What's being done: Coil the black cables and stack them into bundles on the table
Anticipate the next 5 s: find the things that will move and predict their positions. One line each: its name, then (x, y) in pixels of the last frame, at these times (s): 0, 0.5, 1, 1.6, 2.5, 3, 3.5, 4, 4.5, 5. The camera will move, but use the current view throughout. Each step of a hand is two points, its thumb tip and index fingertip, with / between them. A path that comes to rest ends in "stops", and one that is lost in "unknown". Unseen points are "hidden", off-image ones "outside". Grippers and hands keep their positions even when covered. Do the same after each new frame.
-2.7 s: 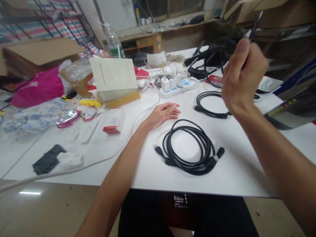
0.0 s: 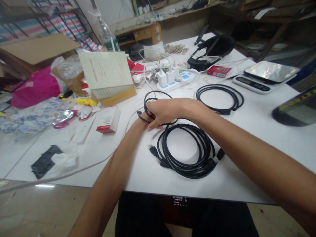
black cable: (157, 109) (160, 89) (174, 107) (177, 106) (171, 91) (184, 93) (196, 81) (184, 92) (176, 100) (174, 107)
bundle of coiled black cables: (187, 151) (187, 151) (187, 151) (187, 151) (187, 151) (187, 151) (182, 145) (177, 130) stops
right hand: (150, 130)/(155, 125) (149, 77)/(155, 84) (171, 113)/(173, 109) (168, 126)/(176, 122) (187, 90)/(182, 93) (192, 87)/(184, 105) (209, 76)/(197, 100) (192, 84)/(190, 110) (181, 99)/(185, 105) (181, 100)/(186, 99)

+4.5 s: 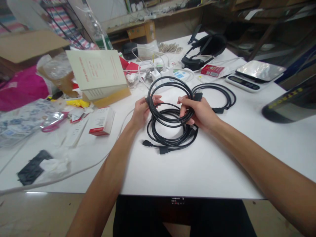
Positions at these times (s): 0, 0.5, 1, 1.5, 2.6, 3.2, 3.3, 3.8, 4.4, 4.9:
black cable: (171, 100) (169, 108) (170, 113) (169, 119) (169, 125) hidden hidden hidden hidden hidden
black cable: (214, 97) (214, 97) (214, 97) (214, 97) (214, 97) (214, 97) (214, 97) (211, 98) (213, 96) (183, 91)
bundle of coiled black cables: (171, 128) (172, 130) (172, 130) (171, 130) (170, 128) (169, 127) (173, 127) (176, 138) (181, 142) (182, 142)
left hand: (154, 98)/(160, 98) (147, 92)/(158, 95) (167, 106)/(165, 102) (165, 107)/(165, 99) (167, 112)/(166, 105) (168, 111)/(169, 105) (168, 112)/(169, 106) (173, 116)/(173, 114) (179, 118)/(177, 118) (172, 103)/(175, 104)
right hand: (175, 99)/(180, 105) (175, 101)/(181, 99) (179, 104)/(187, 84) (164, 131)/(169, 115) (164, 158)/(172, 138) (165, 130)/(176, 126) (181, 102)/(185, 103) (188, 105)/(196, 104) (190, 100)/(201, 98) (181, 101)/(181, 99)

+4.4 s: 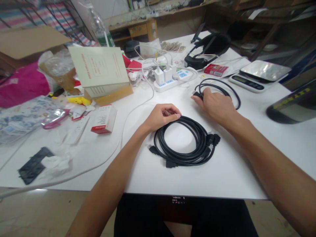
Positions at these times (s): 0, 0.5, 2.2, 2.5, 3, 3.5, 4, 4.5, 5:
black cable: (217, 95) (188, 89) (176, 89) (172, 97) (170, 94) (171, 68) (174, 14) (172, 110) (175, 114)
bundle of coiled black cables: (184, 141) (185, 141) (185, 141) (185, 141) (185, 141) (185, 141) (179, 132) (176, 130) (175, 128)
left hand: (183, 116)/(180, 117) (176, 101)/(178, 103) (155, 96)/(156, 93) (156, 94)/(159, 92) (159, 90)/(161, 91) (182, 130)/(187, 112) (172, 120)/(177, 108) (171, 113)/(171, 102) (172, 104)/(172, 103)
right hand: (193, 99)/(203, 98) (185, 99)/(185, 98) unknown

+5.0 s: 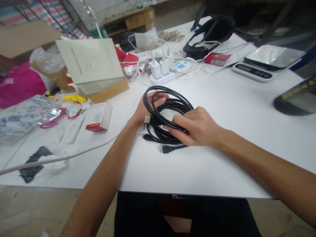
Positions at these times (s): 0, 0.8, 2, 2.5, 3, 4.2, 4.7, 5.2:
black cable: (168, 109) (169, 117) hidden hidden hidden hidden hidden hidden
bundle of coiled black cables: (173, 124) (172, 122) (176, 123) (181, 126) stops
left hand: (168, 98)/(168, 97) (149, 79)/(164, 92) (171, 100)/(172, 99) (172, 94)/(173, 98) (154, 82)/(160, 92) (156, 84)/(159, 91) stops
right hand: (167, 130)/(176, 130) (161, 148)/(172, 132) (179, 101)/(183, 98) (190, 87)/(194, 99) (201, 76)/(219, 89) (198, 80)/(217, 92) (198, 80)/(217, 92) (203, 74)/(218, 91)

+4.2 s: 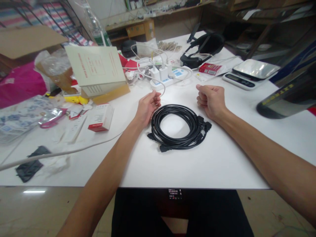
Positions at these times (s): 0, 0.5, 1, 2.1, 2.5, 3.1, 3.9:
bundle of coiled black cables: (178, 127) (178, 127) (178, 127) (206, 90) stops
right hand: (194, 86)/(209, 97) (194, 86)/(210, 97) (197, 82)/(210, 97) (185, 104)/(197, 101) stops

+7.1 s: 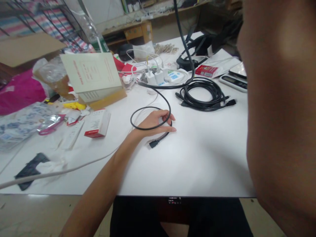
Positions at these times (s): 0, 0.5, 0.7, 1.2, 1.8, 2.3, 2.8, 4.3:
black cable: (165, 92) (163, 91) (159, 96) (157, 111) (153, 113) (155, 115) (164, 109) (166, 127)
left hand: (177, 130)/(175, 123) (175, 122)/(171, 123) (171, 116)/(167, 119) (168, 115)/(166, 114) (167, 110)/(166, 110) (165, 113)/(167, 116) (153, 103)/(154, 105) (162, 109)/(160, 103)

